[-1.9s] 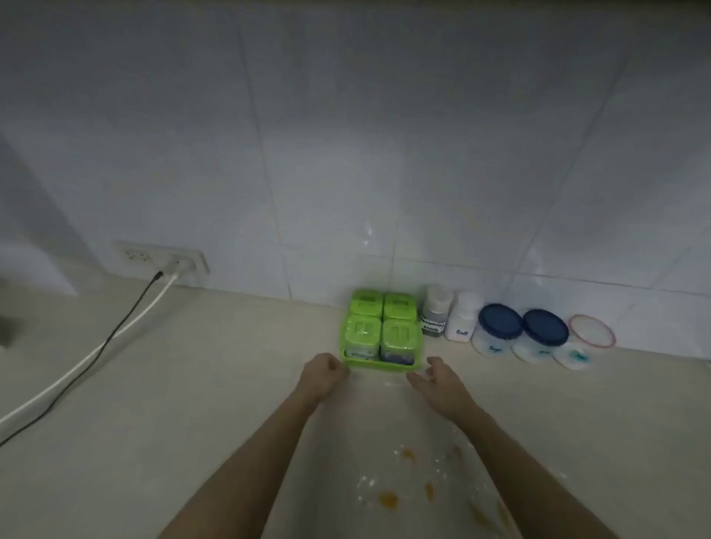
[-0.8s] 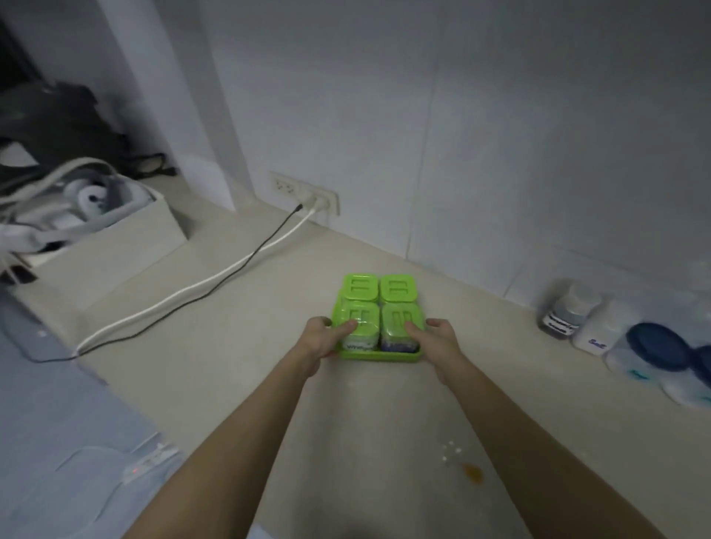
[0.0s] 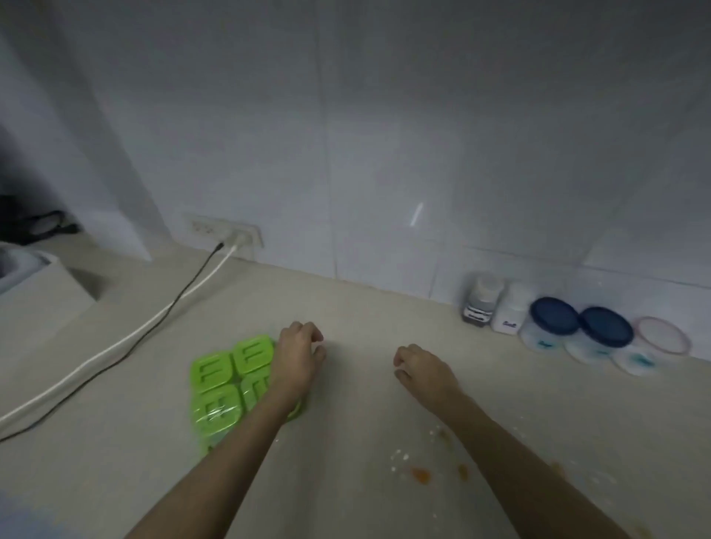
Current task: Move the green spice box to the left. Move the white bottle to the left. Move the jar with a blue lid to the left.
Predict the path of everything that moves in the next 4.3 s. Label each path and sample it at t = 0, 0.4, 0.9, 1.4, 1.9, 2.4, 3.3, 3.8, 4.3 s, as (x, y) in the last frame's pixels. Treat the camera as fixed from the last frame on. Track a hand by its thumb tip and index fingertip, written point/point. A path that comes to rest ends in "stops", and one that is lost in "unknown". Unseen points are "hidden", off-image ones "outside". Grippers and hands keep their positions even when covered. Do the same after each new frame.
clear bottle with dark contents: (482, 300) (482, 300) (502, 303) (432, 322) (318, 336) (310, 329) stops
white salt bottle: (512, 309) (512, 309) (519, 308) (494, 312) (350, 330) stops
jar with blue lid: (549, 323) (549, 323) (549, 323) (549, 323) (549, 323) (549, 323) (562, 326) (558, 328) (441, 353)
jar with blue lid: (600, 333) (600, 333) (600, 333) (600, 333) (600, 333) (600, 333) (601, 337) (594, 341) (494, 346)
left hand: (316, 352)/(317, 344) (480, 309)/(485, 282) (499, 310)/(500, 275) (438, 312)/(427, 294) (322, 327)/(311, 312) (321, 299)/(312, 302) (585, 351)/(573, 313) (589, 341)/(570, 309) (467, 368)/(446, 331)
right hand: (398, 367)/(398, 361) (558, 340)/(557, 315) (530, 325)/(533, 285) (499, 330)/(502, 301) (355, 328)/(349, 302) (366, 329)/(367, 296) (643, 377)/(642, 342) (615, 358)/(618, 323) (505, 362)/(505, 323)

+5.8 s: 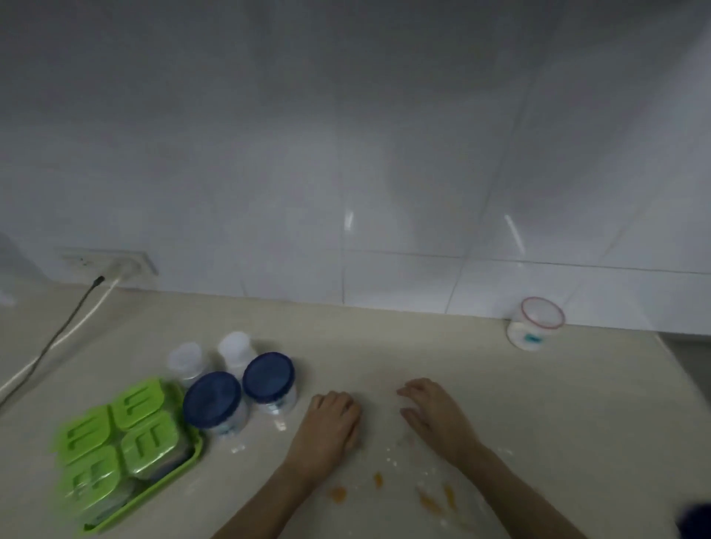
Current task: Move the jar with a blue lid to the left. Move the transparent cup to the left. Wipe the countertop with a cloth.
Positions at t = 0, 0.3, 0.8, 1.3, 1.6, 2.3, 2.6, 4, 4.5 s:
transparent cup with red rim: (535, 323) (535, 323) (526, 324) (441, 355) (335, 401) (244, 441) stops
dark blue cloth: (697, 522) (697, 522) (697, 522) (697, 522) (697, 522) (697, 522) (697, 522) outside outside
left hand: (355, 426)/(353, 426) (460, 406)/(454, 392) (476, 379)/(463, 352) (398, 405)/(386, 396) (300, 480)/(293, 465) outside/(238, 526) outside outside outside
right hand: (402, 411)/(399, 396) (519, 387)/(519, 372) (526, 336)/(536, 306) (443, 379)/(443, 337) (335, 441)/(328, 386) (269, 504)/(282, 445) outside outside outside/(515, 529)

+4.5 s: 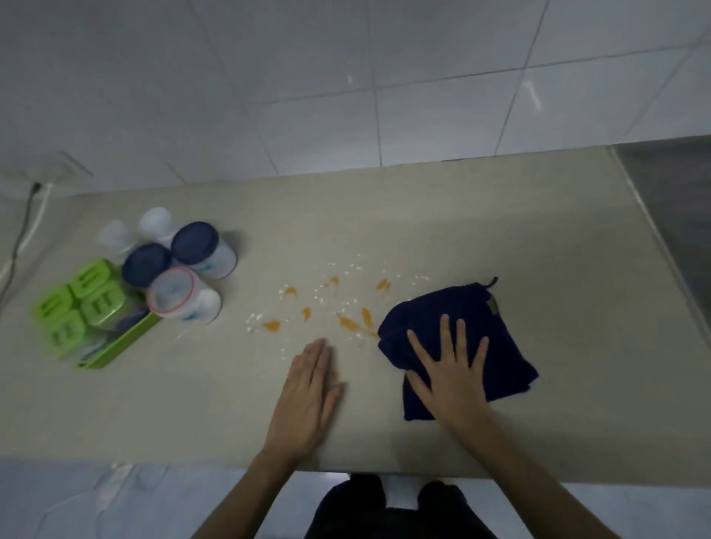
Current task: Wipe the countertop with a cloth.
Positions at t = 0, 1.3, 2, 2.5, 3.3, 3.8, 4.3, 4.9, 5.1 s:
dark blue cloth: (457, 349) (251, 339) (263, 302) (238, 318) (310, 310) (371, 302) (488, 261) (489, 309) (424, 342)
left hand: (342, 383)/(329, 344) (227, 375)/(219, 343) (225, 371)/(213, 338) (221, 370)/(209, 338) (276, 359)/(265, 323) (333, 345)/(322, 311) (336, 346)/(324, 318) stops
right hand: (410, 367)/(418, 333) (262, 370)/(254, 338) (278, 327)/(276, 302) (246, 350)/(242, 324) (325, 334)/(318, 308) (362, 331)/(363, 304) (457, 276)/(470, 255) (447, 323)/(459, 302) (392, 366)/(399, 338)

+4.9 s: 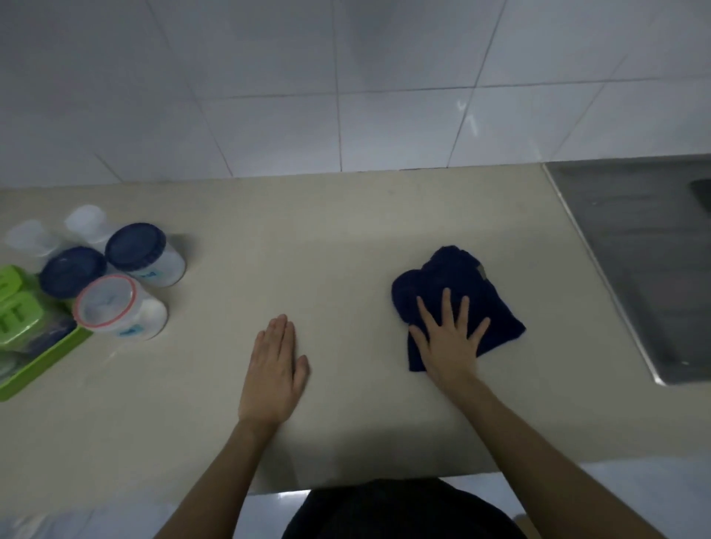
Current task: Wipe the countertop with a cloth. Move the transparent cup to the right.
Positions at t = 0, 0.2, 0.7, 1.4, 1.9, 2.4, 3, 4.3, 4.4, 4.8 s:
transparent cup with red rim: (119, 307) (119, 307) (119, 307) (119, 307) (119, 307) (119, 307) (151, 300) (437, 168) (437, 168) (448, 166)
dark blue cloth: (454, 308) (399, 338) (434, 355) (545, 377) (548, 348) stops
left hand: (301, 356)/(287, 328) (299, 356)/(285, 330) (375, 390)/(369, 349) (409, 391)/(388, 364) (214, 381)/(208, 357) (119, 384)/(113, 369) (124, 374)/(118, 360) (379, 256)/(367, 243) (378, 256)/(366, 241) (343, 254)/(341, 241)
right hand: (413, 325)/(422, 304) (361, 370)/(367, 341) (418, 388)/(423, 361) (501, 394)/(517, 361) (310, 365)/(305, 334) (137, 339)/(142, 294) (123, 333)/(120, 282) (425, 174)/(442, 145) (425, 174)/(441, 145) (389, 209)/(389, 193)

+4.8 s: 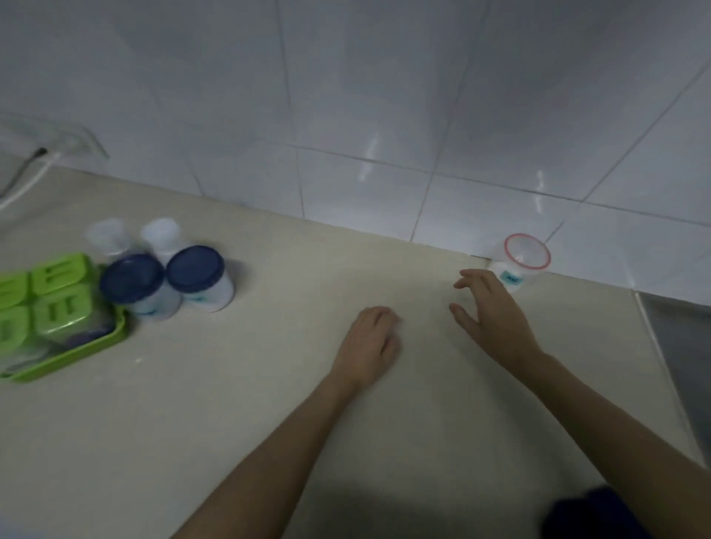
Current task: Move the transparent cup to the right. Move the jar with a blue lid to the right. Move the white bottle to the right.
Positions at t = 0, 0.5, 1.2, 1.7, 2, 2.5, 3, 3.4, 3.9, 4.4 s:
clear bottle with dark contents: (112, 239) (112, 239) (112, 239) (112, 239) (112, 239) (112, 239) (112, 239) (121, 249) (132, 260) (289, 249)
white salt bottle: (164, 237) (164, 237) (164, 237) (164, 237) (164, 237) (164, 237) (164, 237) (164, 237) (163, 257) (345, 240)
jar with blue lid: (140, 286) (146, 281) (177, 284) (383, 283) (408, 258) (431, 244) (438, 242) stops
jar with blue lid: (200, 278) (200, 278) (252, 272) (433, 279) (460, 262) (466, 254) (478, 257) stops
left hand: (391, 338)/(393, 321) (141, 303)/(122, 273) (172, 297)/(149, 269) (387, 300)/(377, 263) (417, 269)/(407, 236) (448, 254)/(432, 223) (338, 278)/(334, 265) (122, 242)/(133, 238) (117, 255)/(110, 224) (281, 240)/(278, 215)
right hand: (455, 307)/(459, 290) (225, 300)/(231, 260) (233, 291)/(245, 249) (426, 301)/(446, 266) (462, 276)/(479, 246) (468, 267)/(488, 243) (408, 285)/(416, 265) (212, 265)/(212, 241) (156, 251)/(145, 220) (335, 236)/(343, 206)

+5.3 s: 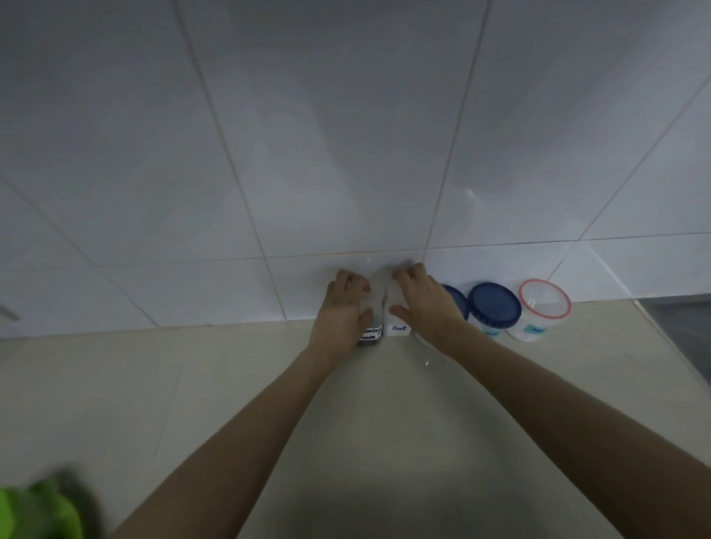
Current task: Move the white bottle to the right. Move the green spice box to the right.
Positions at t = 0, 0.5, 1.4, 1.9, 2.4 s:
green spice box: (39, 513) (39, 513) (65, 522) (206, 415) (301, 343)
left hand: (365, 314)/(365, 293) (326, 346)/(320, 319) outside (84, 506)/(88, 492) (237, 366)/(228, 366)
right hand: (393, 307)/(399, 273) (404, 347)/(404, 316) outside (189, 464)/(205, 483) (313, 358)/(322, 386)

